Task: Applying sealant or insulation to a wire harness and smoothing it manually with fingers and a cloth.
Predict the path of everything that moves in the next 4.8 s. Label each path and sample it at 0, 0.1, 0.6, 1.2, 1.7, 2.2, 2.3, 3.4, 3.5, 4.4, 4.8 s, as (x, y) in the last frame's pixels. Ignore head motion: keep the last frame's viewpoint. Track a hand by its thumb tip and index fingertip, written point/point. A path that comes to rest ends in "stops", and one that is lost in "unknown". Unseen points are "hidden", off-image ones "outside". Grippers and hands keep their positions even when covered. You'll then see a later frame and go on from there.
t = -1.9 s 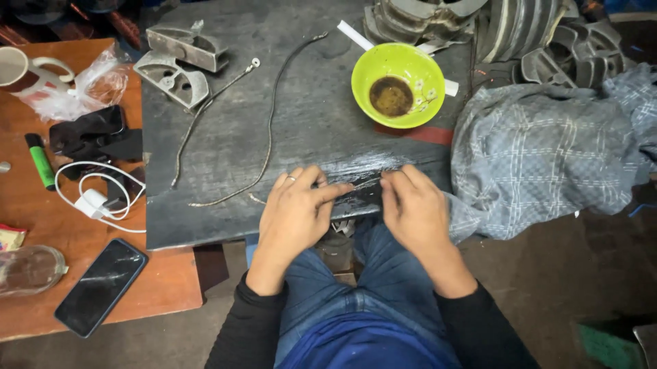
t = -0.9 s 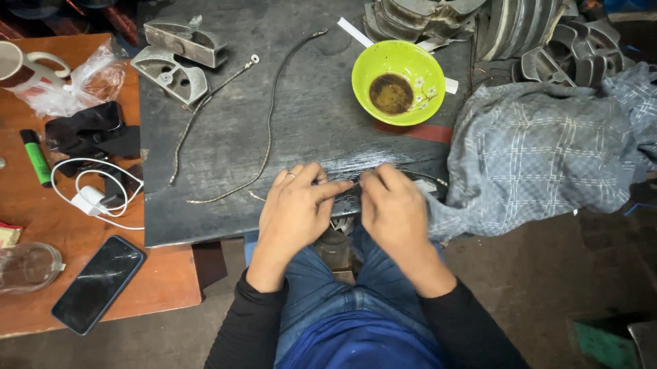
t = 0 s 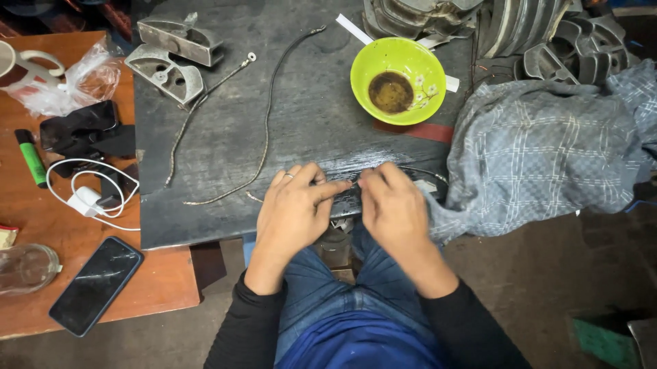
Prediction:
braided wire with ring terminal: (351, 183) (352, 183) (352, 184) (351, 183) (351, 183) (351, 183) (348, 188) (380, 213) (381, 213) (393, 194) (402, 207)
small dark gray cloth: hidden hidden hidden hidden hidden hidden hidden hidden hidden (485, 180) (468, 180)
gray plaid shirt: (546, 152) (545, 151) (547, 152) (546, 151) (547, 151) (554, 150) (558, 147) (543, 145) (549, 149) (578, 154) (570, 152)
left hand: (331, 196)/(346, 191) (330, 196)/(346, 190) (331, 195)/(347, 191) (331, 195)/(346, 190) (330, 198)/(346, 190) (329, 195)/(345, 188) (329, 205)/(343, 195) (400, 214)/(401, 212) (400, 201)/(405, 207) (402, 192)/(418, 220) (406, 209)/(415, 241)
right hand: (363, 183)/(362, 181) (380, 180)/(376, 180) (389, 171)/(388, 174) (370, 180)/(367, 185) (396, 172)/(394, 175) (414, 167)/(412, 168) (428, 166)/(425, 168) (394, 164)/(397, 167) (397, 166)/(398, 169) (461, 162)/(460, 161) (437, 188)/(440, 161)

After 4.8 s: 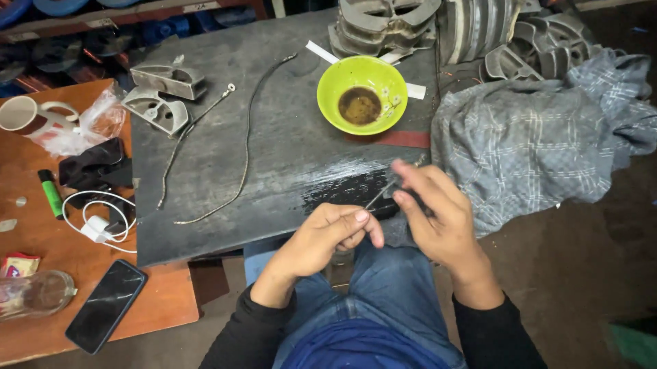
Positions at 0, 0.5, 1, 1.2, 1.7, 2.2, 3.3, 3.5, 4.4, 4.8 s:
braided wire with ring terminal: (364, 210) (330, 195) stops
small dark gray cloth: (436, 180) (416, 182) (396, 184) (389, 187) (370, 195) (366, 193) (390, 186) (374, 184) (385, 191) (365, 193)
gray plaid shirt: (534, 146) (534, 146) (512, 141) (507, 140) (505, 142) (510, 144) (513, 143) (508, 143) (514, 144) (510, 141)
left hand: (367, 212)/(381, 242) (332, 200)/(339, 196) (324, 209)/(334, 195) (325, 208)/(335, 196) (324, 208)/(336, 195) (326, 206)/(336, 198) stops
right hand: (395, 189)/(393, 164) (377, 184)/(366, 173) (377, 185)/(374, 179) (360, 193)/(359, 193) (355, 206)/(347, 198) (354, 213)/(343, 197) (370, 234)/(369, 184) (353, 242)/(351, 186) (378, 243)/(369, 186) (354, 247)/(347, 189)

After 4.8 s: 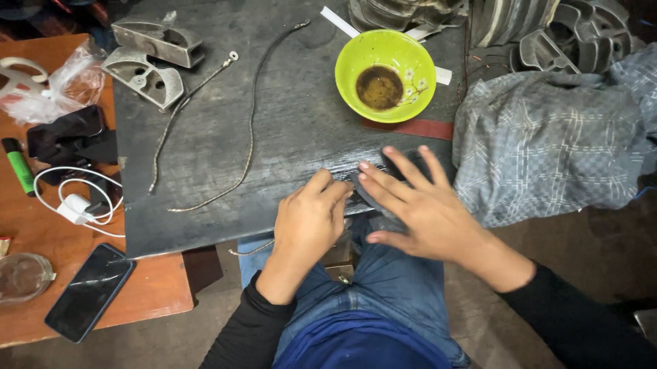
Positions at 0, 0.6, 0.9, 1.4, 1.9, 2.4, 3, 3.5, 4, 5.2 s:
braided wire with ring terminal: (341, 190) (339, 190) (339, 191) (341, 192) (343, 190) (340, 190) (323, 190) (310, 196) (292, 206) (293, 206)
small dark gray cloth: (382, 187) (401, 188) (395, 187) (395, 187) (432, 184) (409, 190) (391, 188) (361, 178) (379, 186) (371, 188)
gray plaid shirt: (552, 141) (553, 144) (552, 140) (556, 144) (555, 142) (550, 141) (547, 143) (534, 144) (526, 145) (527, 146)
left hand: (343, 196)/(350, 193) (347, 195)/(347, 193) (348, 195)/(348, 195) (348, 196)/(347, 193) (348, 195)/(347, 192) (347, 194)/(348, 192) (327, 195)/(327, 191) (319, 196)/(314, 203) (291, 206)/(288, 207) (291, 204)/(288, 207)
right hand: (367, 243)/(362, 181) (386, 238)/(378, 184) (381, 243)/(370, 185) (378, 236)/(368, 184) (435, 204)/(418, 180) (409, 218)/(389, 189) (374, 242)/(368, 183) (345, 249)/(328, 182) (374, 247)/(354, 180) (373, 236)/(349, 178)

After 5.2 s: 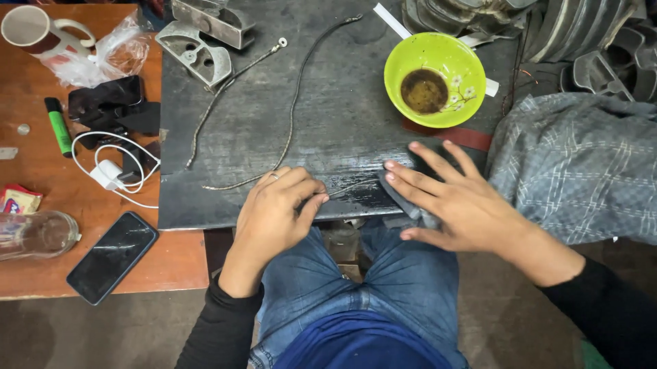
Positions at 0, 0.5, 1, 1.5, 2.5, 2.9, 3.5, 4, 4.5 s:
braided wire with ring terminal: (326, 197) (327, 197) (334, 195) (335, 196) (342, 212) (346, 216) stops
small dark gray cloth: (407, 189) (405, 184) (422, 187) (445, 197) (462, 230) (464, 211) (449, 204) (452, 200) (446, 195)
gray plaid shirt: (581, 166) (590, 168) (608, 168) (611, 169) (603, 168) (601, 169) (597, 167) stops
left hand: (325, 195)/(321, 197) (324, 194)/(321, 197) (330, 196)/(325, 196) (326, 197)/(323, 199) (335, 218)/(340, 213) (333, 225)/(343, 221) (332, 224)/(340, 216) (328, 238)/(341, 227) (330, 215)/(346, 208)
right hand: (403, 237)/(387, 176) (394, 227)/(382, 174) (402, 229)/(401, 170) (464, 217)/(438, 188) (497, 241)/(484, 221) (475, 212)/(473, 195) (437, 200)/(443, 176) (449, 186)/(430, 178) (440, 193)/(434, 189)

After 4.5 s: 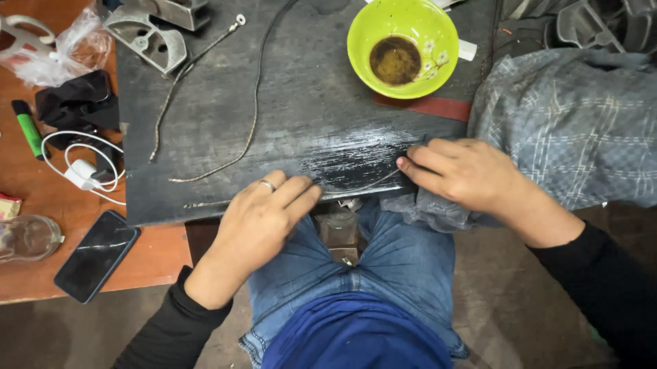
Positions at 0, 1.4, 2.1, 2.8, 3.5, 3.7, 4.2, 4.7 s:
braided wire with ring terminal: (320, 198) (330, 196) (336, 195) stops
small dark gray cloth: (421, 172) (440, 178) (411, 166) (412, 158) (386, 184) (420, 162) (417, 160) (415, 154)
gray plaid shirt: (570, 129) (580, 125) (574, 128) (578, 129) (584, 132) (586, 129) stops
left hand: (299, 202)/(316, 193) (293, 222)/(324, 199) (310, 220)/(334, 195) (315, 219)/(339, 200) (319, 214)/(338, 201) stops
right hand: (414, 170)/(408, 166) (455, 177)/(460, 170) (414, 167)/(414, 169) (415, 152)/(418, 162) (374, 195)/(370, 172) (397, 194)/(414, 157) (386, 201)/(409, 152) (394, 188)/(410, 145)

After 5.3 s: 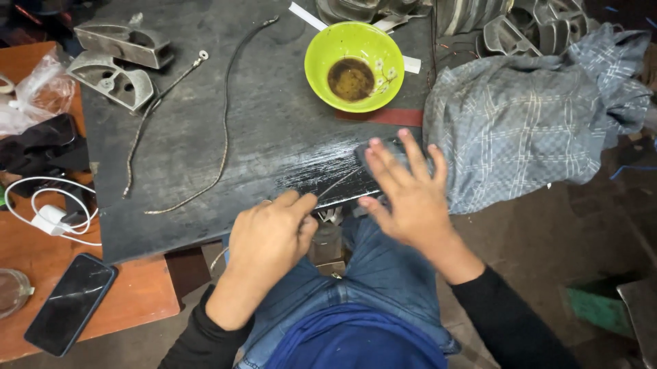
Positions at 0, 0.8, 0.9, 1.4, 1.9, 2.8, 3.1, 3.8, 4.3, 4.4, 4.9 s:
small dark gray cloth: (380, 160) (358, 172) (378, 166) (374, 166) (366, 176) (366, 171) (373, 170) (368, 179) (368, 179) (374, 172) (368, 181)
left hand: (307, 221)/(311, 211) (311, 206)/(340, 179) (312, 208)/(339, 180) (318, 205)/(340, 179) (316, 205)/(336, 183) stops
right hand: (357, 201)/(368, 153) (335, 223)/(348, 166) (349, 208)/(362, 155) (344, 213)/(361, 157) (342, 218)/(348, 168) (336, 217)/(353, 167) (344, 212)/(359, 164) (335, 227)/(345, 175) (348, 217)/(360, 162) (357, 205)/(379, 151) (339, 227)/(352, 167)

